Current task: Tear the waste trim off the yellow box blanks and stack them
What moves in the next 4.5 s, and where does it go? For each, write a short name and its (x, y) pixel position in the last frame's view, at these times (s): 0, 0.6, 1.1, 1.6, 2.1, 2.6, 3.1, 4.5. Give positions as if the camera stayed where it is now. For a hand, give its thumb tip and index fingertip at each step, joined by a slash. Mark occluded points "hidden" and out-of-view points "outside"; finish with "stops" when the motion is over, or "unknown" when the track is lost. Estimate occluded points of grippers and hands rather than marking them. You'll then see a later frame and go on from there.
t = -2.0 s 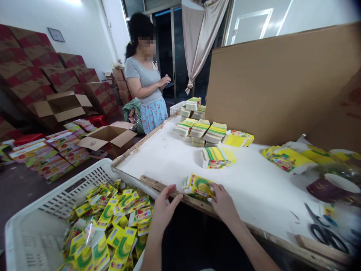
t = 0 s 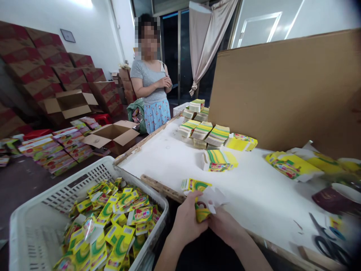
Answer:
yellow box blank: (204, 207) (199, 214) (194, 198) (187, 202) (187, 202) (146, 189) hidden hidden
yellow box blank: (199, 186) (199, 186) (199, 186) (199, 186) (199, 186) (200, 189) (197, 189) (211, 209)
left hand: (206, 220)/(203, 195) (207, 219)/(205, 198) (188, 196)/(182, 182) (177, 193)/(184, 190) (178, 193)/(185, 190) (155, 186)/(144, 183) (186, 194)/(177, 184) (215, 225)/(213, 194)
right hand: (209, 199)/(196, 195) (201, 216)/(199, 193) (207, 211)/(202, 194) (201, 216)/(194, 202) (199, 213)/(195, 202) (211, 201)/(208, 187) (209, 204)/(210, 193) (219, 204)/(218, 187)

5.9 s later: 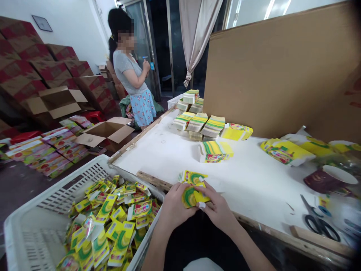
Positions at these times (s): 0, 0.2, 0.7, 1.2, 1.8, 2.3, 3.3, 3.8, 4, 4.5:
yellow box blank: (193, 196) (195, 197) (196, 195) (129, 215) stops
yellow box blank: (193, 178) (193, 178) (193, 178) (194, 180) (170, 189) (182, 195) (196, 205) (193, 208) (187, 204) (186, 204)
left hand: (195, 206)/(192, 187) (198, 209)/(195, 189) (196, 207)/(196, 187) (159, 211)/(154, 193) (171, 181)/(178, 181) unknown
right hand: (200, 203)/(194, 190) (205, 204)/(197, 198) (200, 203)/(196, 188) (210, 190)/(203, 180) (179, 214)/(181, 196) (185, 203)/(189, 197) (195, 197)/(188, 187) (197, 208)/(190, 193) (195, 211)/(192, 191) (193, 211)/(187, 203)

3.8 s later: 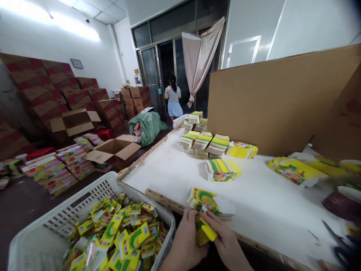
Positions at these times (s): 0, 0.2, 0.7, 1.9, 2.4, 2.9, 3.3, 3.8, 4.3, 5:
yellow box blank: (205, 230) (199, 225) (198, 225) (142, 218) stops
yellow box blank: (204, 199) (204, 199) (204, 199) (190, 214) (199, 218) (201, 222) (209, 232) (204, 229) (202, 221) (199, 224)
left hand: (203, 243)/(202, 217) (200, 240)/(199, 217) (201, 243)/(199, 218) (186, 203)/(194, 200) (191, 210)/(193, 205) (210, 247)/(203, 215) (211, 252)/(206, 214) (206, 246)/(201, 217) (202, 235)/(201, 204) (193, 236)/(197, 213)
right hand: (210, 231)/(201, 213) (208, 234)/(203, 211) (206, 234)/(199, 224) (204, 235)/(204, 223) (206, 222)/(202, 215) (213, 226)/(208, 209) (207, 216)/(199, 207) (211, 240)/(197, 225) (210, 232)/(198, 222) (201, 234)/(199, 209)

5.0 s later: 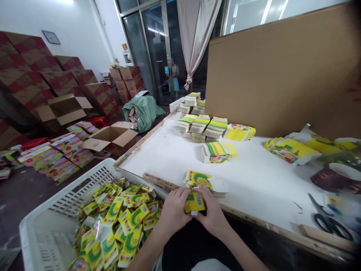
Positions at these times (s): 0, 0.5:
left hand: (188, 212)/(192, 193) (186, 213)/(184, 197)
right hand: (196, 210)/(194, 189) (213, 190)/(207, 178)

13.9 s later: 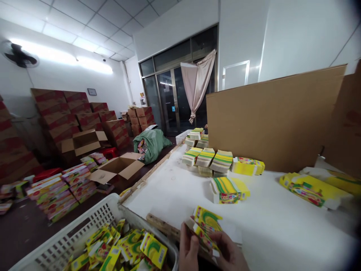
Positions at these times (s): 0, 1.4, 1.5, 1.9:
yellow box blank: (202, 237) (208, 260) (205, 260) (204, 251)
left hand: (197, 231)/(201, 228) outside/(205, 246) outside/(204, 246) (206, 270)/(202, 238)
right hand: (209, 251)/(208, 243) (215, 265)/(204, 239) (214, 270)/(203, 241) (212, 266)/(200, 250)

